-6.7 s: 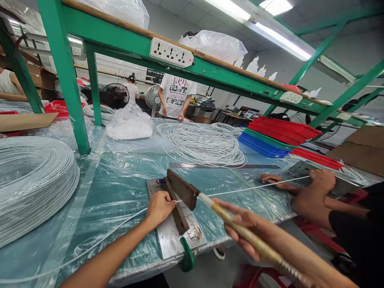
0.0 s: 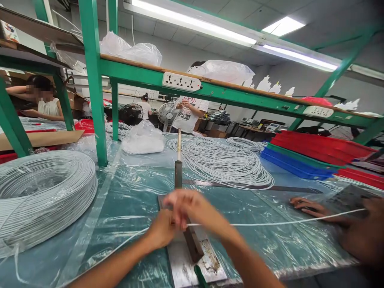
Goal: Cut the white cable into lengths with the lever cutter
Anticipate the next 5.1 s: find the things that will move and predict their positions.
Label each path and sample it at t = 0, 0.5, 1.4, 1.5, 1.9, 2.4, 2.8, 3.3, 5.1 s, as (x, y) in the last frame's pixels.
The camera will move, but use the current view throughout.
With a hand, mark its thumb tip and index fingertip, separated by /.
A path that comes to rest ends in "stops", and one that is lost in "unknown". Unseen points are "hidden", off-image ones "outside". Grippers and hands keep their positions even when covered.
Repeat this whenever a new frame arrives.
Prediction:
cutter lever with brass-coloured handle: (179, 157) (179, 155) (218, 225) (220, 233) (222, 240) (221, 240) (201, 156) (180, 154) (179, 155)
white cable: (168, 226) (173, 227) (168, 224) (168, 225) (168, 226) (166, 219) (174, 225) (163, 215) (165, 229)
right hand: (169, 198)/(167, 205) (181, 134)/(177, 143) (241, 248)/(223, 235) (237, 269)/(229, 268) (229, 267)/(223, 261) (240, 278)/(224, 249) (222, 136)/(199, 146) (176, 141)/(181, 137) (294, 211)/(302, 226)

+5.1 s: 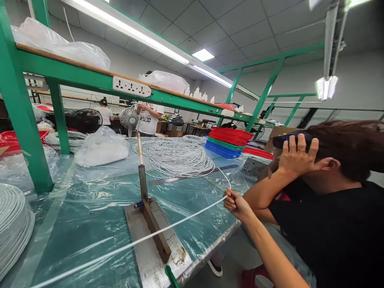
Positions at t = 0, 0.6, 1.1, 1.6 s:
white cable: (135, 243) (174, 241) (183, 252) (209, 249)
left hand: (329, 157)/(313, 141) (328, 160)/(312, 138) (339, 176)/(345, 156) (333, 176)/(334, 155)
right hand: (224, 186)/(230, 196) (220, 190)/(226, 204) (229, 198)/(238, 212) (235, 204)/(243, 221)

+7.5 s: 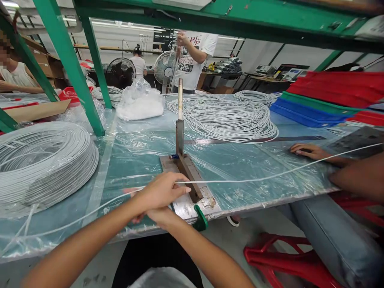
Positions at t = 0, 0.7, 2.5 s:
cutter lever with brass-coloured handle: (181, 114) (181, 113) (220, 196)
left hand: (188, 188)/(189, 182) (186, 179)/(190, 179) (190, 175)/(177, 181)

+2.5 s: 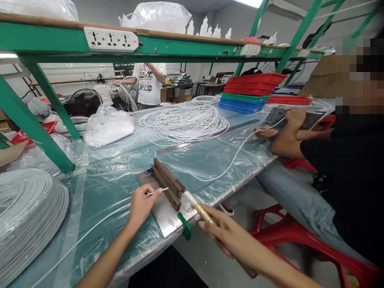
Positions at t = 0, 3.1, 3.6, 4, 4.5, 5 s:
cutter lever with brass-coloured handle: (191, 199) (136, 133) (136, 133) (136, 133) (141, 132) (159, 134)
white cable: (144, 197) (127, 209) (122, 222) (147, 198) (150, 200) (151, 196)
right hand: (198, 223)/(191, 206) (160, 183)/(152, 191) (106, 221)/(102, 249) (125, 273)/(129, 272) (135, 110)/(137, 121) (167, 110)/(159, 123)

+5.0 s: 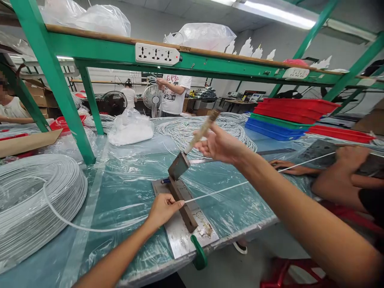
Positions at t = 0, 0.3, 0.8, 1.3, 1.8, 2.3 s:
cutter lever with brass-coloured handle: (191, 146) (209, 190) (214, 212) (214, 208) (177, 137) (169, 139)
white cable: (168, 207) (168, 205) (168, 205) (161, 206) (174, 232) (154, 214)
left hand: (183, 200)/(173, 208) (179, 199)/(173, 206) (180, 200)/(173, 206) (178, 196)/(170, 206) (190, 221)/(192, 234) (164, 197)/(168, 206)
right hand: (205, 123)/(194, 135) (228, 195)/(218, 191) (220, 235)/(216, 229) (230, 231)/(214, 210) (188, 109)/(172, 122) (163, 136)/(160, 132)

